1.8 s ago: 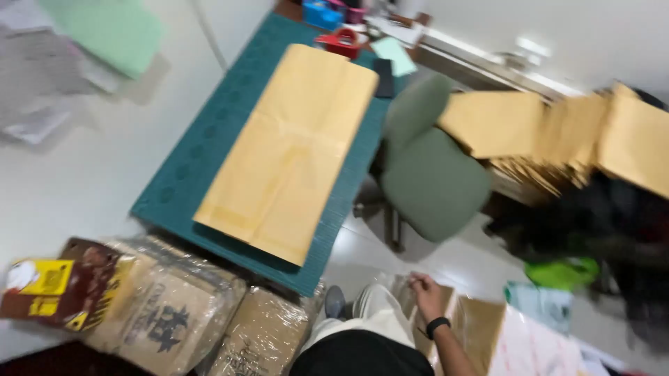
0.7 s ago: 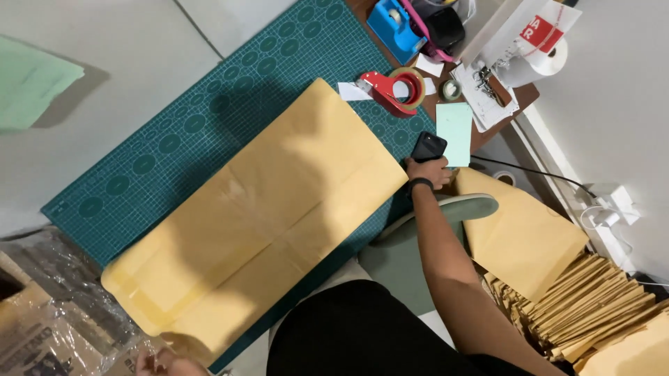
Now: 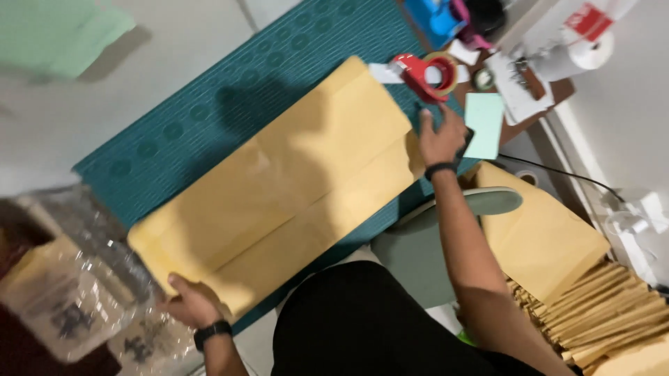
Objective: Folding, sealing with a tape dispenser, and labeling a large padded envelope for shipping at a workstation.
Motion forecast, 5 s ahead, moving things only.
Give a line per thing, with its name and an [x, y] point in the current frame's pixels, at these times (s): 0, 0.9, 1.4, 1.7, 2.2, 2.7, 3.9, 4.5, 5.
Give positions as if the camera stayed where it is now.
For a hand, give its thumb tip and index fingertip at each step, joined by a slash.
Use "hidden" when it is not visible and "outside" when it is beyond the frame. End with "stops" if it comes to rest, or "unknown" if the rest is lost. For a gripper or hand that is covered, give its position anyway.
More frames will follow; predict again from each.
large yellow padded envelope package: [280, 193] [281, 198] [278, 185] [284, 190] [290, 189] [289, 189] [229, 187] [225, 185] [236, 178]
left hand: [169, 278]/[158, 289] [172, 269]/[180, 268] [186, 241]/[205, 230] [189, 242]/[199, 232] [186, 233]/[201, 224] [218, 339]/[203, 352] [180, 222]/[192, 226] [324, 209]/[331, 183] [347, 207]/[355, 184]
right hand: [427, 111]/[440, 105] [355, 105]/[351, 115] [355, 104]/[355, 119] [360, 109]/[359, 115] [366, 108]/[372, 128] [378, 75]/[381, 61] [229, 127]/[251, 122] [401, 177]/[406, 180] [359, 175]/[358, 186]

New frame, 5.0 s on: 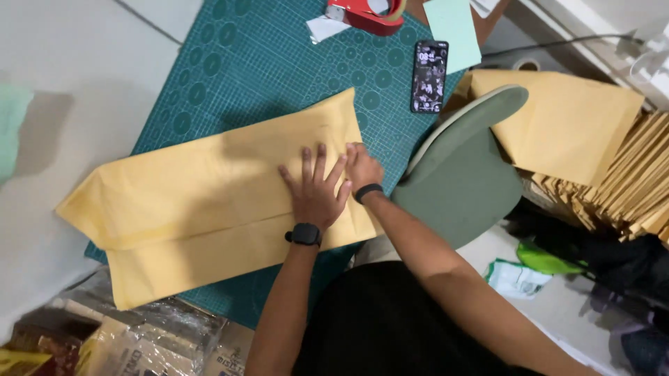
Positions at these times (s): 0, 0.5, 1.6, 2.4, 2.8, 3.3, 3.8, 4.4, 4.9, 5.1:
large yellow padded envelope package: [230, 201] [234, 198] [250, 184] [255, 182] [248, 184] [241, 189] [246, 186] [235, 192] [247, 188] [257, 184]
left hand: [347, 182]/[344, 155] [353, 181]/[345, 165] [367, 224]/[356, 174] [364, 196]/[351, 173] [361, 203]/[346, 183] [356, 193]/[350, 199] [352, 167]/[348, 142] [354, 175]/[343, 158] [352, 191]/[362, 147] [354, 204]/[367, 146]
right hand: [347, 144]/[353, 155] [340, 158]/[349, 158] [351, 208]/[359, 206] [371, 214]/[364, 199] [335, 119]/[334, 72] [339, 155]/[327, 134] [348, 125]/[337, 124] [353, 152]/[350, 129] [361, 207]/[370, 199] [364, 203]/[365, 196]

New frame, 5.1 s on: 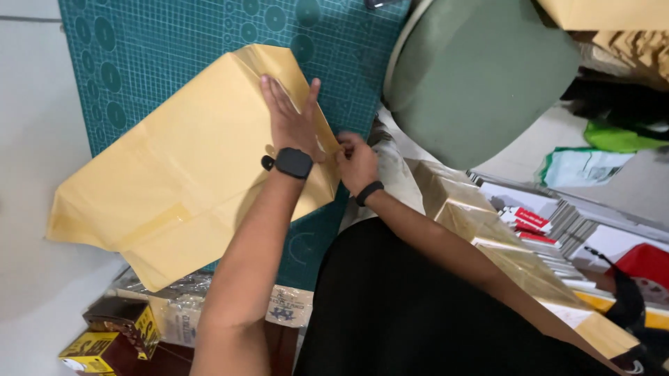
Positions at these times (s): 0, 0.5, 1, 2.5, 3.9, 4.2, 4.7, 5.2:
large yellow padded envelope package: [199, 170] [196, 171] [192, 172] [151, 188] [195, 167] [198, 168] [204, 163] [197, 168]
red tape dispenser: hidden hidden hidden [280, 17] [369, 180] [358, 187] [378, 223] [354, 232]
left hand: [322, 157]/[315, 82] [315, 132]/[314, 72] [290, 110]/[279, 93] [292, 106]/[285, 96] [275, 107]/[270, 100] [265, 108]/[263, 100] [281, 108]/[278, 103] [337, 200]/[333, 186]
right hand: [339, 150]/[340, 140] [323, 162]/[316, 157] [323, 174]/[316, 162] [275, 11]/[254, 21] [374, 181]/[360, 156] [365, 188]/[346, 164] [392, 227]/[365, 204] [343, 222]/[333, 217]

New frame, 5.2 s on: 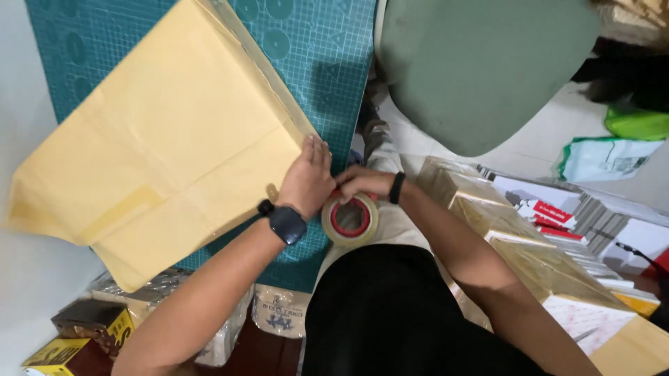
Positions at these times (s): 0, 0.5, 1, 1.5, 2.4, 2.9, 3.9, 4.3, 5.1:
large yellow padded envelope package: [167, 141] [149, 148] [149, 148] [177, 138] [161, 146] [175, 152] [175, 152] [167, 148] [127, 185]
red tape dispenser: [349, 214] [389, 189] [305, 50] [342, 105] [377, 207] [320, 81] [370, 184] [367, 213] [303, 13]
left hand: [328, 175]/[323, 161] [353, 165]/[338, 142] outside [166, 29]/[117, 13] [330, 172]/[327, 161] [270, 37]/[283, 33] outside [350, 184]/[339, 184] [166, 188]/[169, 205]
right hand: [336, 203]/[325, 199] [400, 217]/[383, 184] [310, 86]/[299, 25] [350, 105]/[326, 76] [385, 234]/[365, 197] [332, 119]/[318, 67] [371, 193]/[359, 167] [358, 206]/[346, 202] [313, 49]/outside

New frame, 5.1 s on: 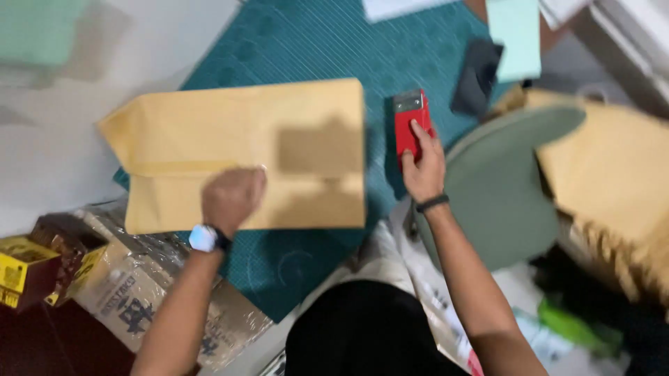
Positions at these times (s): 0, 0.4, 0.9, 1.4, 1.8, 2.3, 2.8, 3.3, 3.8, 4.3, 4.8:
large yellow padded envelope package: [243, 157] [248, 166] [247, 196] [283, 201] [251, 171] [250, 169] [245, 168] [246, 159] [250, 159] [247, 158] [257, 163]
red tape dispenser: [413, 127] [418, 108] stops
left hand: [266, 174]/[256, 186] [236, 82]/[235, 101] [194, 134]/[205, 153] [241, 253]/[260, 235] [204, 257]/[200, 214] [260, 256]/[238, 249] [324, 215]/[319, 185] [325, 225]/[334, 206] [329, 206]/[339, 191] [323, 214]/[350, 197] [322, 234]/[330, 218]
right hand: [408, 149]/[413, 117] [371, 221]/[392, 188] [392, 174]/[391, 147] [312, 138]/[308, 119] [297, 106]/[294, 94] [332, 168]/[346, 157] [335, 238]/[347, 227] [332, 218]/[330, 219] [353, 208]/[377, 188] [327, 221]/[328, 219] [350, 202]/[351, 196]

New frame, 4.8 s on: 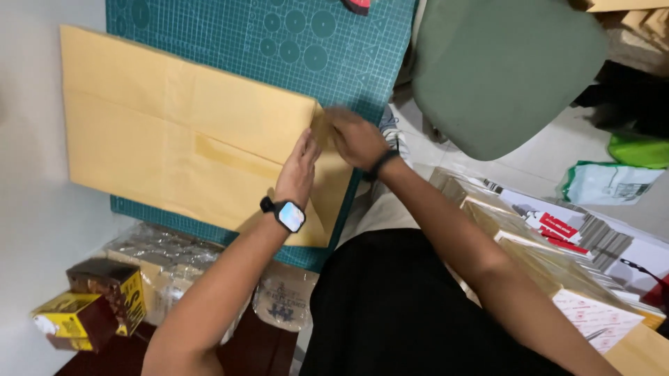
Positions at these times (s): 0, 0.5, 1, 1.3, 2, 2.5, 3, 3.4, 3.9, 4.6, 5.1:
large yellow padded envelope package: [204, 136] [206, 137] [205, 140] [206, 136] [210, 132] [204, 137] [203, 138] [201, 138] [201, 138] [191, 134] [189, 133]
left hand: [311, 177]/[314, 158] [317, 166]/[315, 153] [317, 160]/[317, 145] [320, 166]/[330, 144] [319, 177]/[329, 158] [318, 177]/[325, 158] [315, 174]/[332, 150] [313, 173]/[333, 145] [311, 181]/[349, 155] [299, 186]/[310, 159] [316, 189]/[303, 156]
right hand: [326, 131]/[325, 123] [334, 189]/[338, 159] [316, 230]/[312, 227] [299, 197]/[313, 200] [314, 253]/[317, 252] [323, 224]/[314, 212] [337, 196]/[339, 199] [319, 196]/[324, 187] [304, 200]/[309, 200] [301, 203]/[303, 201] [284, 224]/[283, 218]

